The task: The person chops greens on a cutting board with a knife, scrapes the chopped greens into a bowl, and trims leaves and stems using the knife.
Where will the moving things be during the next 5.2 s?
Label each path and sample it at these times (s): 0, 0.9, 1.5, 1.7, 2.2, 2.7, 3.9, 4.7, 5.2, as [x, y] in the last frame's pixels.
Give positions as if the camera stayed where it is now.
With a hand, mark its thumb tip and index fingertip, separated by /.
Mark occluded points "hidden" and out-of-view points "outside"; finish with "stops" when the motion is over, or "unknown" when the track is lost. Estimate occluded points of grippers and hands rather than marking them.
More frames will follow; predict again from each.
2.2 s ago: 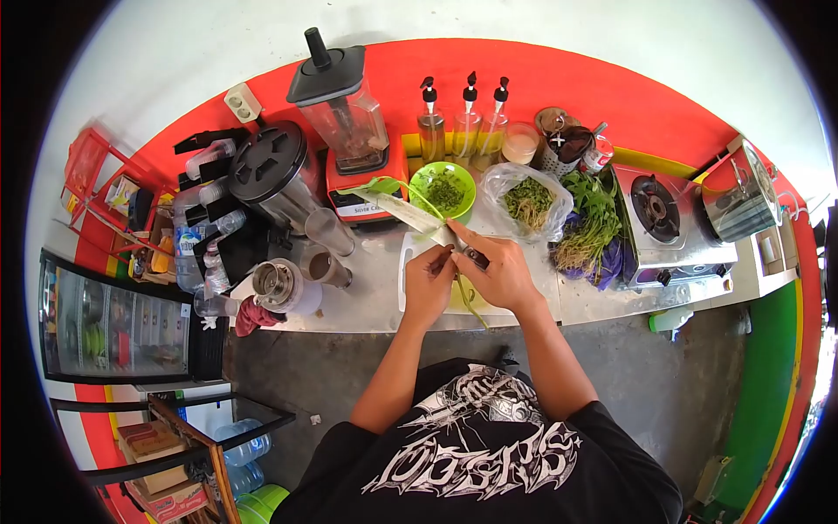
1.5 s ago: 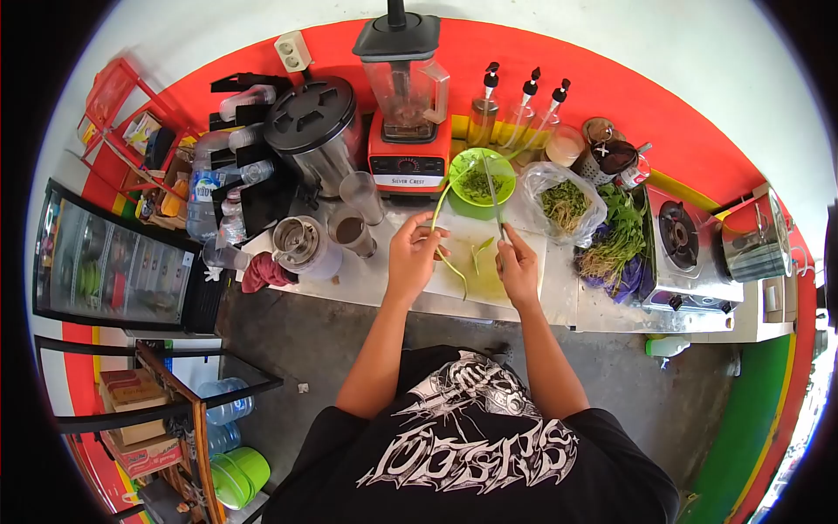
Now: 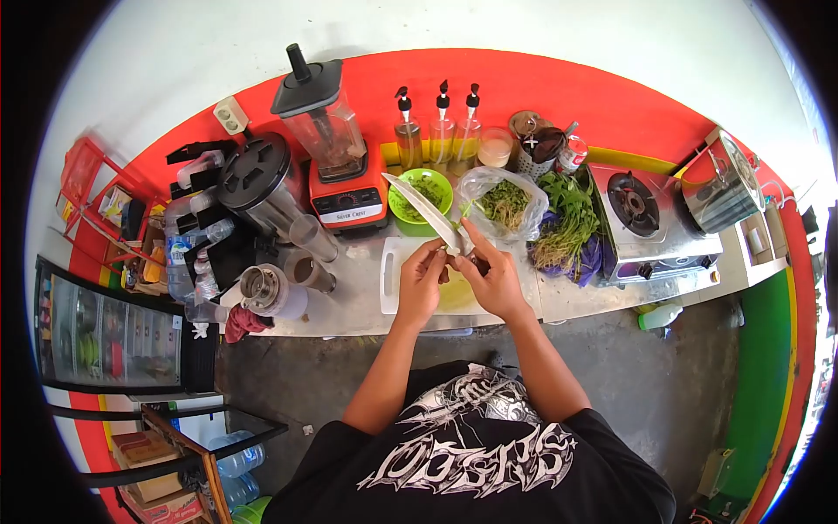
large kitchen knife: [439, 224] [380, 229] [446, 263] [437, 270] [472, 255] [404, 239] [430, 225] [437, 269] [455, 255]
long green vegetable stem: [445, 252] [388, 256] [393, 259] [396, 256] [418, 248] [419, 257] [438, 253] [365, 238] [393, 243]
left hand: [444, 249]/[451, 240] [384, 253]/[396, 246] [390, 254]/[398, 245] [389, 252]/[402, 250] [413, 245]/[421, 245] [422, 250]/[425, 245] [438, 244]/[438, 240] [366, 234]/[369, 232] [389, 244]/[392, 241]
right hand: [459, 259]/[464, 218] [400, 263]/[401, 227] [450, 266]/[449, 258] [444, 275]/[447, 266] [469, 255]/[465, 243] [431, 274]/[431, 233] [453, 258]/[455, 224] [438, 266]/[436, 259] [462, 261]/[452, 259]

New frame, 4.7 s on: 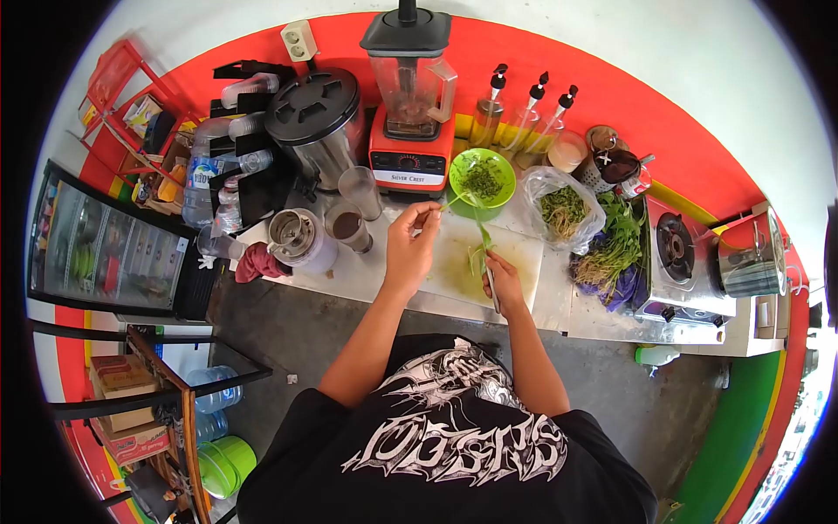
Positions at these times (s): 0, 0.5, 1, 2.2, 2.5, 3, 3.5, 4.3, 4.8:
large kitchen knife: [486, 258] [513, 252] [547, 243] [475, 253] [492, 251] [547, 250] [533, 240] [492, 233] [547, 231]
long green vegetable stem: [436, 212] [463, 226] [530, 253] [413, 244] [435, 255] [521, 271] [504, 264] [458, 251] [488, 267]
left hand: [439, 209]/[441, 207] [459, 225]/[461, 223] [526, 249]/[529, 249] [413, 228]/[417, 224] [431, 237]/[435, 231] [517, 287]/[526, 281] [511, 267]/[511, 259] [482, 241]/[480, 234] [510, 258]/[509, 253]
right hand: [489, 256]/[486, 247] [519, 259]/[507, 254] [560, 267]/[547, 236] [483, 267]/[500, 242] [491, 270]/[489, 259] [530, 271]/[529, 263] [521, 269]/[524, 260] [507, 257]/[521, 223] [560, 262]/[568, 244]

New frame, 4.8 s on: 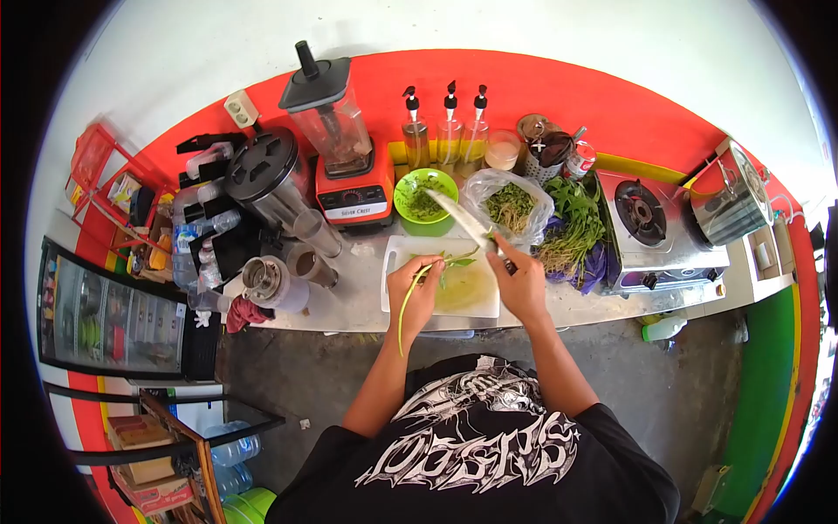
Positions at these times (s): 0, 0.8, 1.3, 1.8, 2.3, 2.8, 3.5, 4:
large kitchen knife: [473, 227] [453, 264] [456, 270] [475, 275] [473, 288] [454, 286] [440, 272] [464, 221]
long green vegetable stem: [422, 272] [349, 251] [355, 271] [417, 275] [446, 286] [444, 286] [422, 271] [444, 270]
left hand: [440, 260]/[439, 256] [367, 251]/[367, 251] [358, 277]/[361, 270] [418, 277]/[418, 275] [447, 287]/[441, 288] [445, 288]/[440, 288] [428, 267]/[430, 268] [443, 271]/[445, 265]
right hand: [491, 253]/[498, 234] [450, 283]/[461, 268] [452, 295]/[464, 276] [471, 296]/[479, 294] [473, 312]/[482, 321] [457, 306]/[468, 313] [445, 293]/[456, 296] [452, 254]/[455, 265]

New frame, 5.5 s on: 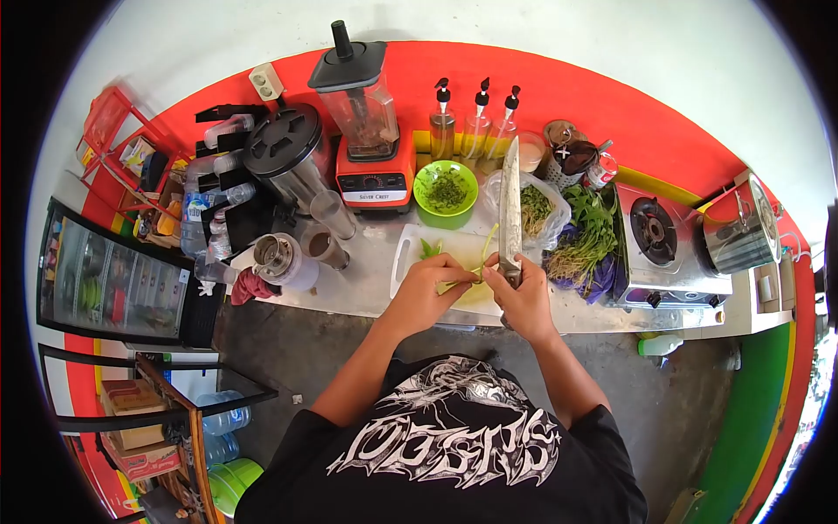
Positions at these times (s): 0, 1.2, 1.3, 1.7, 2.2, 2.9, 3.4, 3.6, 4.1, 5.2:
large kitchen knife: [511, 225] [524, 230] [529, 234] [470, 248] [439, 269] [443, 265] [445, 264] [446, 263] [459, 254] [461, 238]
long green vegetable stem: [479, 269] [449, 231] [451, 227] [437, 213] [439, 227] [434, 224] [433, 223] [437, 228] [433, 235] [448, 228]
left hand: [466, 285]/[475, 274] [450, 230]/[460, 233] [455, 230]/[464, 231] [443, 220]/[455, 223] [445, 228]/[451, 231] [442, 225]/[447, 228] [445, 229]/[448, 229] [451, 235]/[453, 235] [442, 235]/[452, 237] [448, 229]/[458, 233]
right hand: [484, 269]/[487, 264] [481, 258]/[475, 245] [485, 257]/[480, 243] [481, 276]/[486, 243] [469, 293]/[470, 255] [471, 287]/[471, 252] [475, 286]/[474, 251] [473, 286]/[473, 251] [477, 280]/[472, 255] [479, 267]/[473, 235]

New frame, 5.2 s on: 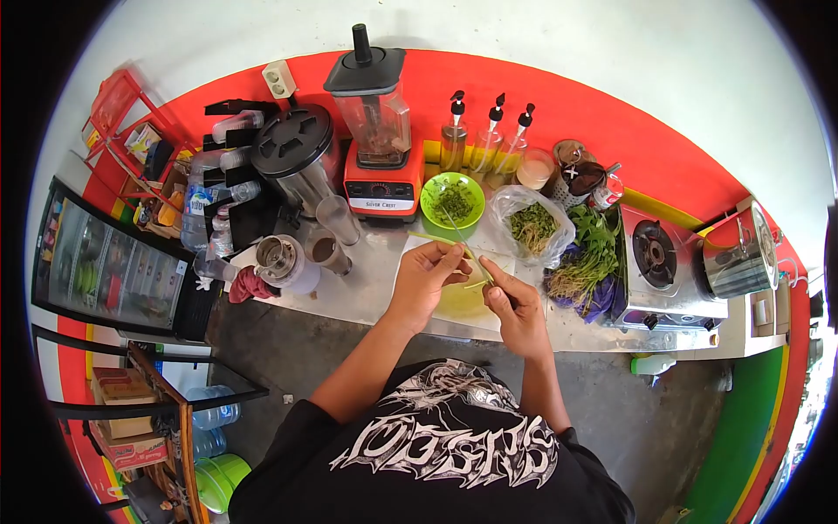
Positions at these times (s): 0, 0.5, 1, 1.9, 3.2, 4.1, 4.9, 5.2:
large kitchen knife: [471, 257] [475, 256] [475, 258] [469, 265] [462, 270] [464, 262] [464, 260] [444, 257]
long green vegetable stem: [458, 246] [466, 247] [468, 251] [470, 270] [471, 284] [474, 286] [472, 282] [480, 284]
left hand: [459, 247]/[468, 251] [462, 243]/[469, 247] [458, 239]/[465, 248] [462, 259]/[471, 260] [452, 259]/[460, 260] [458, 256]/[466, 259] [456, 264]/[467, 261] [470, 273]/[472, 252]
right hand: [487, 287]/[483, 254] [488, 284]/[484, 250] [486, 288]/[481, 257] [479, 294]/[475, 261] [474, 300]/[468, 263] [475, 292]/[470, 258] [472, 288]/[473, 254] [471, 294]/[476, 246]

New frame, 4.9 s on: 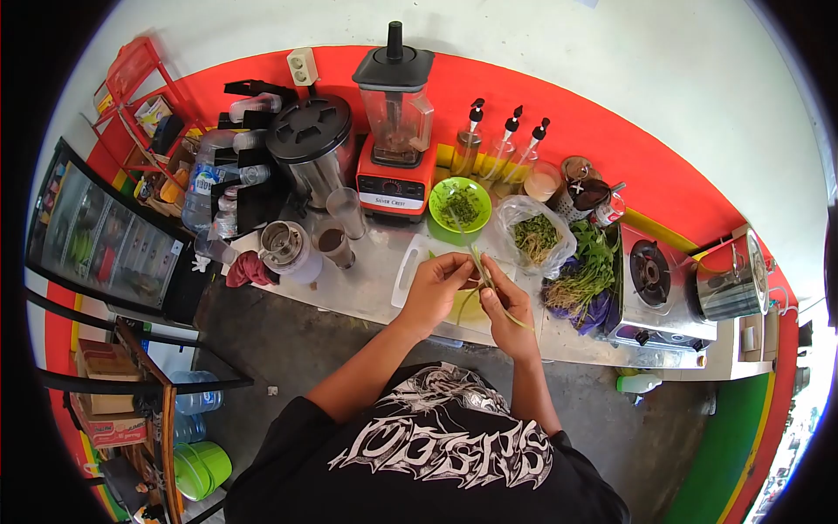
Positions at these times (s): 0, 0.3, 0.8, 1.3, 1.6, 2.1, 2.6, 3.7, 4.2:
large kitchen knife: [477, 259] [458, 254] [450, 263] [454, 258] [461, 253] [491, 239] [511, 274] [539, 307] [495, 298]
long green vegetable stem: [482, 282] [491, 284] [470, 285] [469, 283] [469, 283] [454, 289] [438, 279] hidden hidden
short green stem piece: hidden hidden hidden hidden hidden [482, 286] [482, 286] [523, 254] [492, 254]
left hand: [469, 263]/[479, 262] [483, 272]/[484, 253] [474, 265]/[472, 261] [472, 268]/[471, 272] [474, 269]/[475, 275] [462, 269]/[465, 271] [442, 270]/[437, 268] [515, 278]/[517, 281] [494, 273]/[499, 274]
right hand: [482, 287]/[485, 255] [481, 292]/[491, 246] [478, 303]/[489, 245] [485, 293]/[492, 246] [488, 288]/[498, 241] [511, 273]/[521, 231] [520, 303]/[532, 275] [544, 334]/[553, 314] [513, 326]/[519, 298]

